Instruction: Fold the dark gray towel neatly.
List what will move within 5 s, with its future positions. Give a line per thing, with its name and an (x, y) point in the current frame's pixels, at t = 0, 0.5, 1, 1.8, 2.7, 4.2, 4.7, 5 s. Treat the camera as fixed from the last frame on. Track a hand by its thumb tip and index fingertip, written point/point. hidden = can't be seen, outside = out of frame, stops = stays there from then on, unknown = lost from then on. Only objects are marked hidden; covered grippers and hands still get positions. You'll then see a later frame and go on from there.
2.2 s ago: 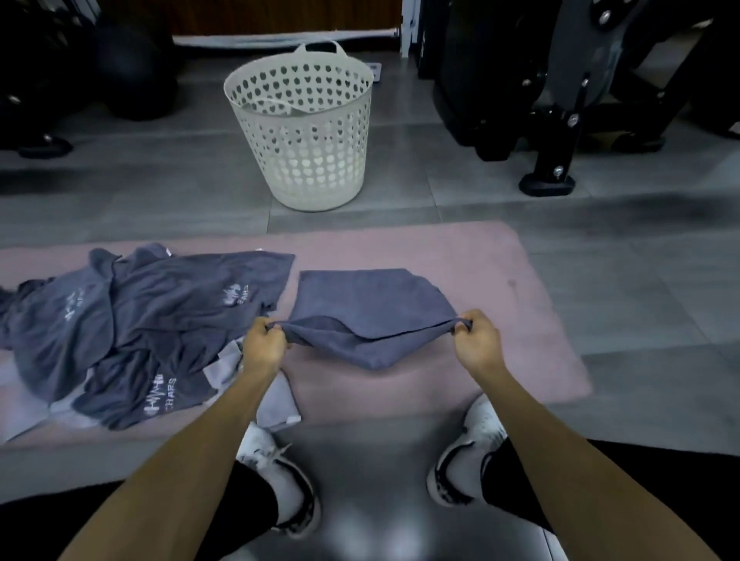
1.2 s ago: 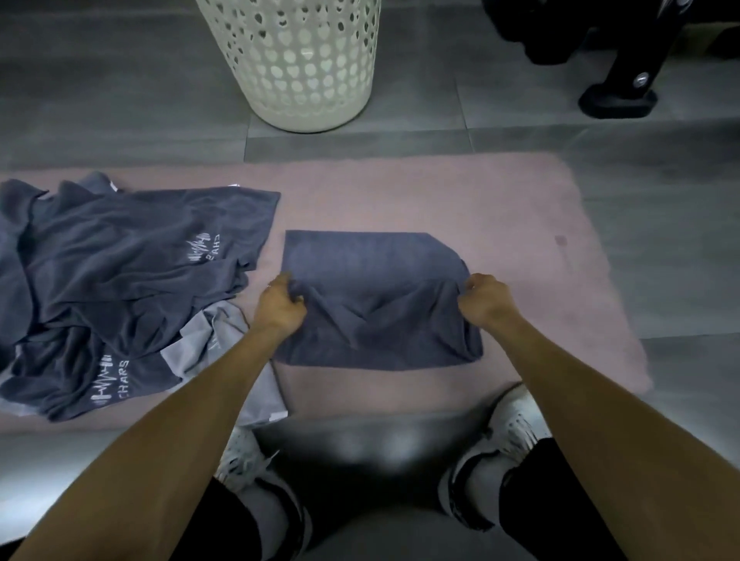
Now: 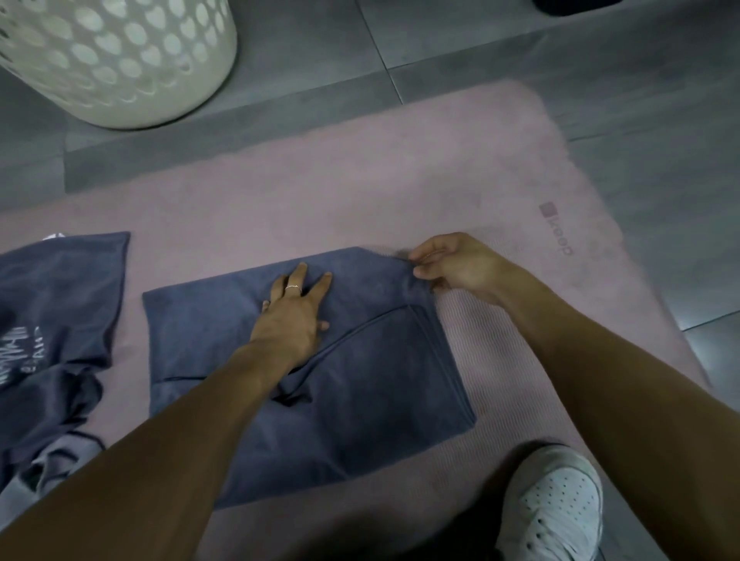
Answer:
dark gray towel: (318, 376) (320, 379) (318, 368) (312, 376) (303, 363) (321, 344) (311, 347) (313, 343)
left hand: (324, 319)/(325, 269) (346, 274)/(349, 237) (339, 284)/(338, 251) (371, 330)/(367, 316) (405, 315)/(408, 308) (386, 264)/(389, 259) (370, 278)/(378, 273) (373, 277)/(378, 271)
right hand: (414, 274)/(410, 264) (393, 279)/(380, 260) (419, 238)/(408, 241) (391, 286)/(402, 285) (430, 302)/(422, 303) (435, 243)/(427, 235) (423, 253)/(411, 245) (429, 234)/(424, 235)

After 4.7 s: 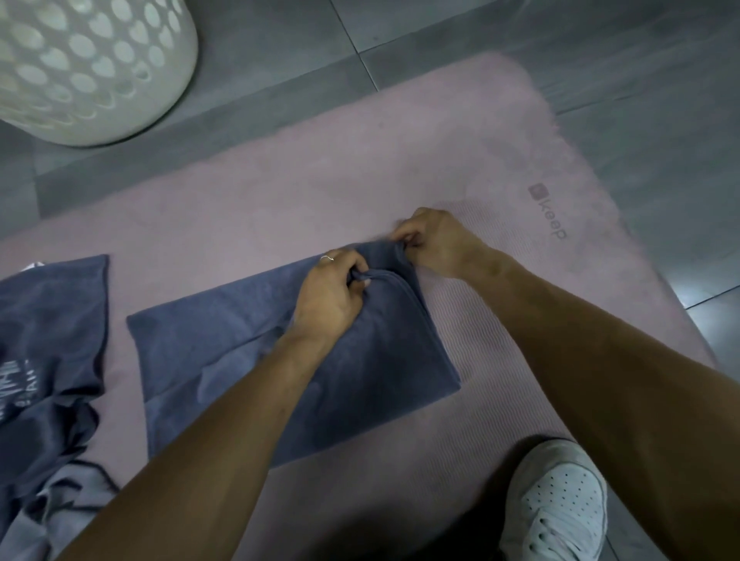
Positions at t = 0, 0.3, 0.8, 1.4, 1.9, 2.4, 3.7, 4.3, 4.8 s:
dark gray towel: (301, 359) (302, 354) (314, 350) (310, 348) (310, 351) (300, 364) hidden hidden hidden
left hand: (355, 282)/(363, 276) (359, 281)/(363, 274) (383, 248)/(385, 246) (385, 238)/(387, 236) (378, 245)/(384, 228) (328, 267)/(342, 254) unknown
right hand: (409, 251)/(396, 242) (414, 229)/(410, 231) (407, 226)/(402, 238) (409, 236)/(399, 240) (412, 256)/(403, 268) (429, 342)/(414, 336) unknown

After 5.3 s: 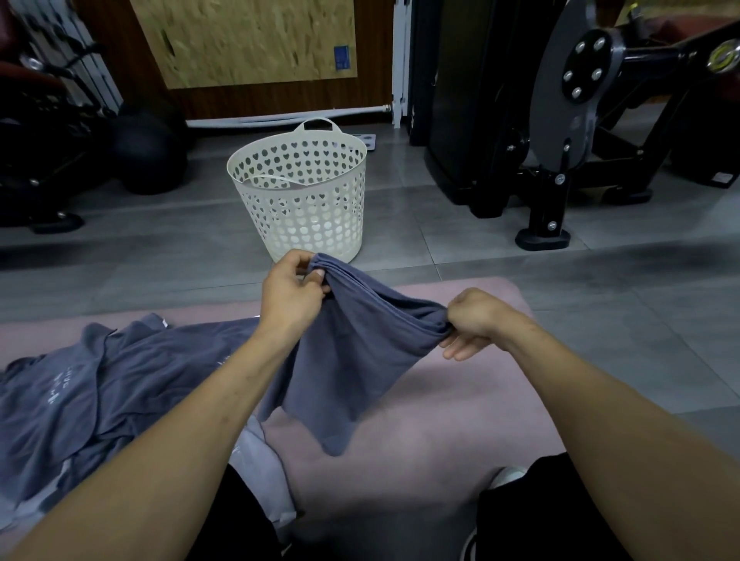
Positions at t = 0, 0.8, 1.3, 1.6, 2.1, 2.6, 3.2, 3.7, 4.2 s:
dark gray towel: (353, 347) (365, 347) (379, 366) (392, 343) (384, 377) (373, 293) (378, 442) (378, 455) (377, 429)
left hand: (314, 269)/(324, 263) (312, 279)/(324, 276) (303, 299)/(318, 294) (301, 308)/(323, 292) (319, 297)/(313, 303) (307, 249)/(309, 247) (312, 493)/(323, 485) (328, 502)/(329, 501) (333, 396)/(333, 394)
right hand: (452, 321)/(445, 336) (445, 305)/(448, 319) (468, 296)/(452, 304) (471, 294)/(458, 294) (449, 278)/(469, 288) (424, 237)/(422, 237) (451, 473)/(454, 472) (435, 477)/(438, 478) (414, 385)/(417, 391)

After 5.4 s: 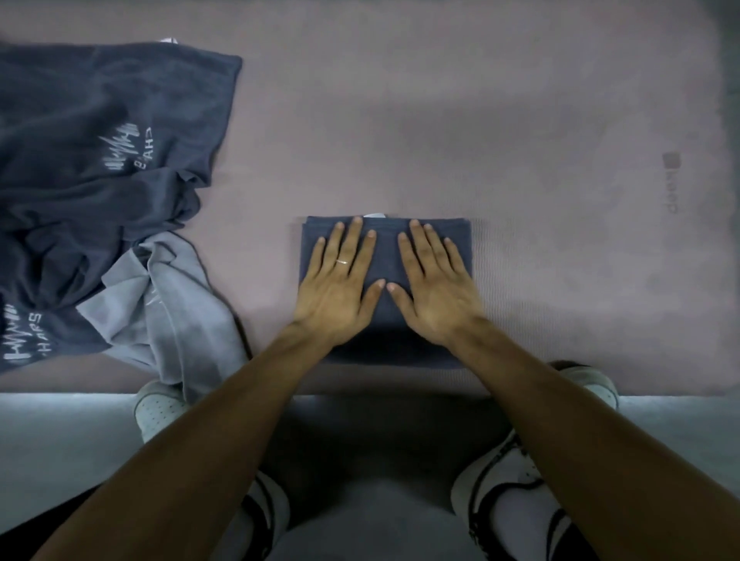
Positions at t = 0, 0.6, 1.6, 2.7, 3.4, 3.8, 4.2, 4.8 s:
dark gray towel: (386, 289) (387, 285) (386, 367) (397, 350) (387, 354) (385, 358) (386, 370) (453, 270)
left hand: (378, 282)/(366, 235) (339, 375)/(336, 326) (306, 440)/(333, 415) (382, 371)/(370, 322) (357, 359)/(358, 304) (355, 377)/(359, 323) (356, 404)/(359, 348) (400, 360)/(420, 263)
right hand: (391, 283)/(408, 236) (427, 367)/(444, 315) (458, 438)/(452, 409) (418, 358)/(428, 310) (420, 351)/(419, 310) (425, 364)/(422, 330) (425, 411)/(418, 356) (574, 304)/(503, 173)

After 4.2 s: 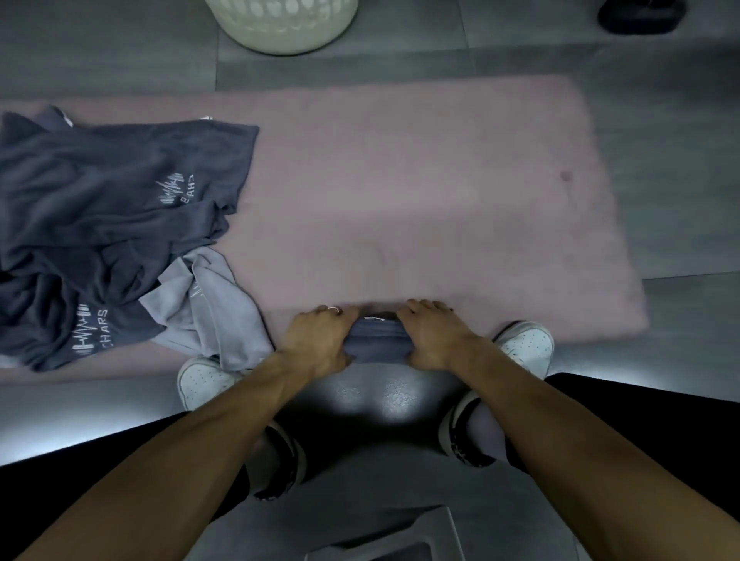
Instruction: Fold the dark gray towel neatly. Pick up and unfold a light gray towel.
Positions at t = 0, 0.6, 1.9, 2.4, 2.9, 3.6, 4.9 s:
dark gray towel: (377, 340) (411, 230) (498, 121) (492, 132) stops
light gray towel: (208, 310) (208, 310) (208, 310) (208, 310) (202, 302) outside (66, 226)
left hand: (355, 349)/(355, 310) (374, 239)/(381, 199) (430, 187)/(427, 170) (233, 245)/(244, 249) (196, 278)/(212, 255) outside (50, 228)/(42, 187)
right hand: (407, 353)/(399, 315) (460, 216)/(414, 155) (485, 153)/(483, 138) (299, 191)/(288, 192) (261, 242)/(254, 245) (14, 161)/(12, 48) (163, 187)/(162, 188)

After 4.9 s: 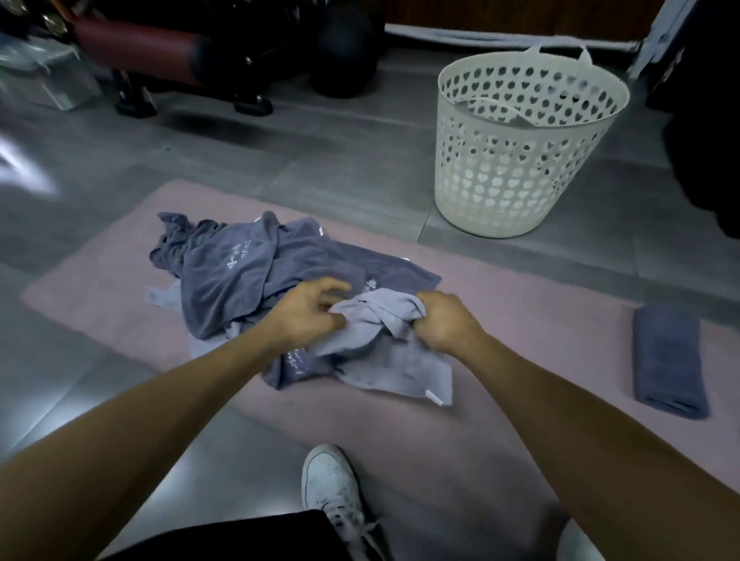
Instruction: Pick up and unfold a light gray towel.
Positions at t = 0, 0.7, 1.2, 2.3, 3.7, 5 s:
light gray towel: (387, 341) (378, 377) (374, 400) (412, 408) (429, 385) outside
left hand: (345, 323)/(352, 297) (312, 370)/(326, 326) (317, 349)/(329, 310) (349, 364)/(363, 350) (375, 368)/(354, 351) (690, 300)/(715, 298)
right hand: (413, 319)/(409, 319) (355, 377)/(362, 345) (356, 361)/(373, 354) (425, 398)/(435, 387) (460, 383)/(456, 374) outside

